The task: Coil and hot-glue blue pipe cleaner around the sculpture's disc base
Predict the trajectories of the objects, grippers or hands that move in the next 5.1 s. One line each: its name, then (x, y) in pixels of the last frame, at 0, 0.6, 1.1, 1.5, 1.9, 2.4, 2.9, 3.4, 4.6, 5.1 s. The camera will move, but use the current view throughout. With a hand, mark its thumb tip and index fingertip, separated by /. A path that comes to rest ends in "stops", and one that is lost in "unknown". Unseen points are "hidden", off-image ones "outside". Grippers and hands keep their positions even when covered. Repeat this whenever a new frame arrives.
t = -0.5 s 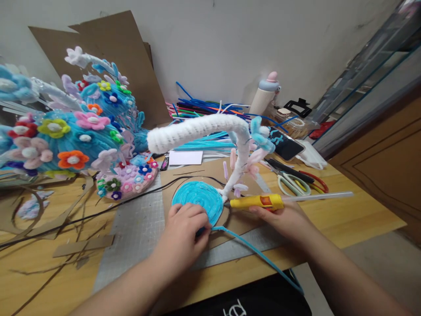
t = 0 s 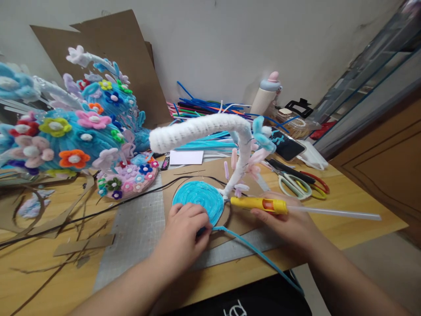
yellow hot glue gun: (262, 205) (260, 205) (261, 208) (261, 207) (260, 206) (245, 204) (239, 204) (243, 205) (290, 158) (246, 174)
right hand: (251, 208)/(257, 210) (247, 207)/(266, 215) (249, 212)/(267, 218) unknown

